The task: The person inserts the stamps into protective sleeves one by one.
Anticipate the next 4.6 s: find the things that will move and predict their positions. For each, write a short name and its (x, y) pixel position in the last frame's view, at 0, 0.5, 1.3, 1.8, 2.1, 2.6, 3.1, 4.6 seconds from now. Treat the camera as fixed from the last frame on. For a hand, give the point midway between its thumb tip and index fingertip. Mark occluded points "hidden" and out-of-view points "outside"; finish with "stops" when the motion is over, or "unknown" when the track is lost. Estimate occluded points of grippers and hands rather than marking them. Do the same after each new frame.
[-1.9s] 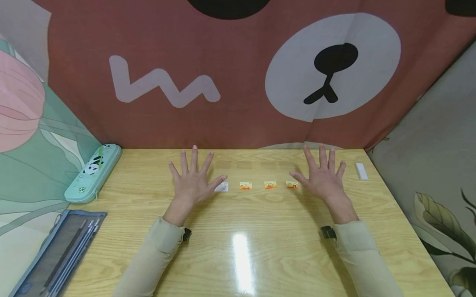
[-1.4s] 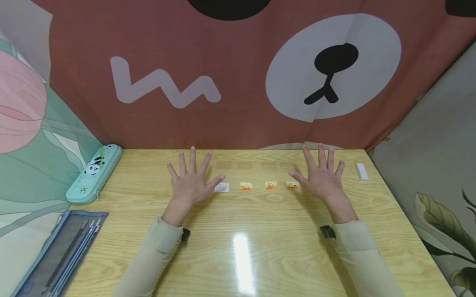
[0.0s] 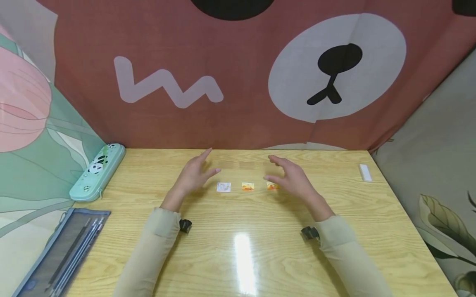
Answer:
white stamp: (224, 187) (224, 187) (224, 187) (224, 187) (224, 187) (224, 187) (223, 187) (229, 177)
right hand: (269, 167) (254, 175) (239, 180) (232, 184) (231, 187) (230, 186) (228, 187) (235, 179)

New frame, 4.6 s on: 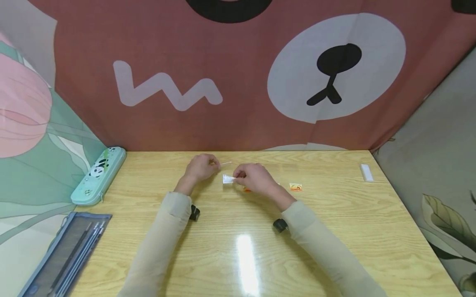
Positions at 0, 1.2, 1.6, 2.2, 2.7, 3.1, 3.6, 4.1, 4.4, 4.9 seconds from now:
white stamp: (229, 179) (257, 166) (259, 165) (262, 164) (262, 162) (262, 162) (261, 163) (258, 164) stops
clear plastic sleeve: (225, 165) (230, 162) (232, 167) (236, 170) (236, 167) (237, 170) (238, 168) stops
left hand: (221, 166) (229, 161) (232, 165) (235, 167) (237, 168) (238, 168) stops
right hand: (235, 180) (262, 167) (264, 166) (267, 163) (269, 160) (268, 163) (266, 164) (264, 167) stops

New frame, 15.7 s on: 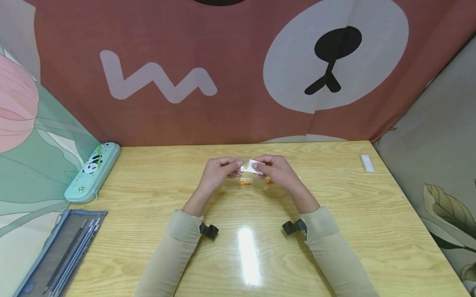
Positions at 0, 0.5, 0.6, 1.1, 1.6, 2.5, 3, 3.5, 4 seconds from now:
white stamp: (255, 167) (256, 169) (256, 169) (256, 170) (257, 161) (258, 154) (255, 156) stops
clear plastic sleeve: (243, 167) (243, 168) (243, 168) (243, 168) (239, 165) (240, 159) stops
right hand: (254, 165) (254, 168) (254, 168) (255, 168) (259, 157) (262, 155) (260, 156) (258, 162) (259, 162)

